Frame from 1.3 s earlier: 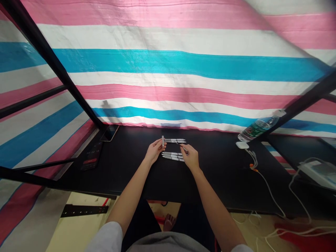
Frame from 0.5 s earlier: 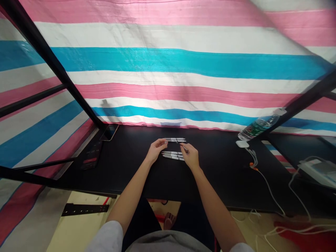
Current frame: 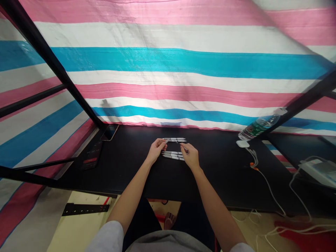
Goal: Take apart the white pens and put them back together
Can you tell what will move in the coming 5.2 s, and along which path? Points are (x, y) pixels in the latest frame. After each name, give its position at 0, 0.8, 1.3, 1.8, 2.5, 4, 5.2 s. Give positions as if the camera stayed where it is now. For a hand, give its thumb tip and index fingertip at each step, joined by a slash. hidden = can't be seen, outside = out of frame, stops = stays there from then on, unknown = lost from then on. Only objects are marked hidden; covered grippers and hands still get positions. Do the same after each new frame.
white pen: (185, 149) (181, 150) (178, 149) (176, 146) (177, 145) (177, 145) (187, 141)
grey pen grip section: (164, 143) (168, 145) (170, 146) (168, 145) (169, 144) (170, 144) (177, 142)
left hand: (166, 142)/(166, 141) (169, 145)/(168, 145) (172, 147)/(171, 147) (169, 145)/(168, 145) (167, 141)/(167, 143) (167, 143)/(167, 145) (162, 139)/(166, 144)
right hand: (182, 145)/(179, 144) (179, 148)/(174, 146) (178, 149)/(175, 147) (181, 146)/(179, 143) (185, 143)/(184, 145) (186, 142)/(185, 144) (195, 139)/(192, 140)

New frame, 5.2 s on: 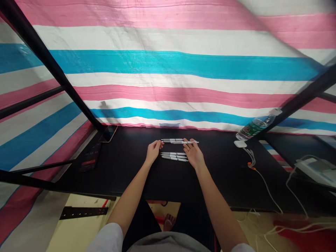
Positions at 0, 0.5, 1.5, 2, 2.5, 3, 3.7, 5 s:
white pen: (185, 142) (186, 144) (183, 144) (177, 144) (174, 150) (175, 152) (172, 152) (172, 152)
grey pen grip section: (176, 143) (177, 144) (174, 145) (168, 145) (167, 150) hidden hidden hidden
left hand: (161, 140)/(164, 145) (159, 139)/(162, 144) (164, 142)/(165, 145) (166, 146)/(166, 145) (167, 149)/(168, 150) (174, 160)/(176, 152) (165, 145)/(166, 142) (164, 142)/(164, 147)
right hand: (193, 140)/(190, 141) (201, 140)/(193, 143) (196, 141)/(190, 142) (187, 142)/(185, 142) (183, 148)/(182, 150) (183, 149)/(181, 150) (180, 147)/(180, 142) (184, 144)/(183, 144)

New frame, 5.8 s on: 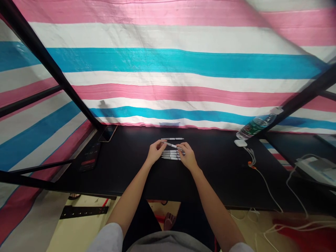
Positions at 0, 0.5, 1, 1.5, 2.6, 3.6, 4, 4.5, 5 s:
white pen: (174, 146) (175, 147) (176, 148) (176, 149) (180, 151) (185, 145) (192, 146) (190, 146) (188, 144)
grey pen grip section: (168, 143) (169, 145) (170, 146) (170, 147) (158, 143) (151, 141) stops
left hand: (166, 144)/(167, 143) (167, 145)/(168, 146) (169, 145)/(168, 147) (169, 145)/(165, 150) (164, 142)/(164, 142) (157, 137)/(157, 139) stops
right hand: (180, 149)/(175, 146) (178, 149)/(174, 147) (178, 150)/(175, 149) (176, 149)/(172, 147) (178, 149)/(173, 144) (182, 145)/(183, 142) (193, 140)/(189, 139) (191, 140)/(190, 141) (186, 144)/(186, 141)

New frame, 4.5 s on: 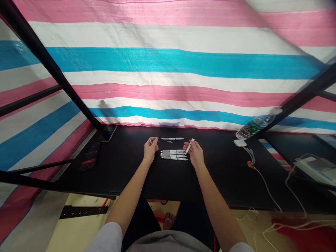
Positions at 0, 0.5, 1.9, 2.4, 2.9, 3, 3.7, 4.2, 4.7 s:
white pen: (190, 146) (188, 144) (178, 153) (178, 153) (177, 154) (178, 153) (184, 148) (181, 151) (180, 152)
grey pen grip section: (151, 141) (152, 141) (158, 146) (154, 143) (159, 146) (160, 147) (153, 142) (157, 145) (159, 146)
left hand: (158, 138)/(158, 139) (159, 138)/(158, 139) (167, 144)/(167, 143) (163, 140)/(162, 141) (168, 145)/(168, 145) (169, 146)/(169, 146) (162, 139)/(162, 140) (166, 143)/(166, 143) (169, 146)/(168, 147)
right hand: (191, 140)/(190, 141) (185, 144)/(185, 141) (176, 151)/(171, 148) (176, 151)/(171, 147) (176, 151)/(171, 148) (176, 151)/(171, 148) (181, 146)/(179, 143) (178, 149)/(175, 143) (176, 149)/(173, 148)

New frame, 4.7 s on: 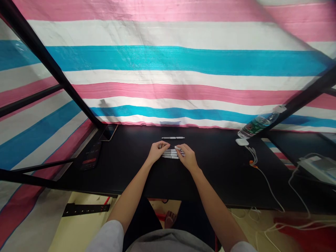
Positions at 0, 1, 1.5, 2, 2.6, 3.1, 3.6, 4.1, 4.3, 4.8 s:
grey pen grip section: (160, 146) (162, 143) (165, 145) (161, 139) (161, 141) (162, 140) (163, 141) (167, 142) stops
left hand: (170, 145)/(169, 146) (163, 138)/(168, 138) (165, 141)/(165, 139) (161, 139)/(162, 136) (162, 139)/(163, 137) (165, 143)/(164, 141) (165, 142)/(165, 139) (166, 143)/(166, 141) stops
right hand: (177, 149)/(174, 148) (183, 145)/(179, 142) (183, 145)/(180, 142) (183, 145)/(180, 142) (183, 145)/(180, 142) (183, 145)/(180, 142) (182, 145)/(179, 142) (181, 146)/(177, 143) stops

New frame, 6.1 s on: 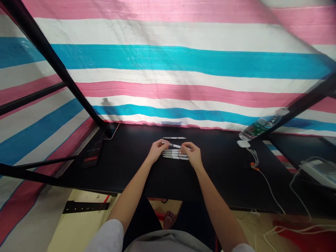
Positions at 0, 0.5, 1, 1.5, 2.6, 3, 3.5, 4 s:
white pen: (176, 146) (177, 145) (178, 145) (178, 144) (178, 144) (178, 145) (182, 143) (188, 143)
grey pen grip section: (169, 144) (170, 145) (171, 143) (171, 144) (171, 144) (171, 145) (173, 144) (178, 144)
left hand: (169, 144)/(169, 144) (170, 146)/(170, 143) (168, 143)/(167, 140) (168, 142)/(168, 143) (168, 142)/(168, 142) (169, 143)/(168, 145) (170, 145)/(170, 145) (161, 137)/(164, 140)
right hand: (182, 145)/(181, 145) (184, 144)/(183, 145) (185, 143)/(185, 144) (185, 143)/(185, 144) (186, 143)/(185, 142) (186, 142)/(185, 142) (189, 142)/(186, 141) (203, 140)/(196, 142)

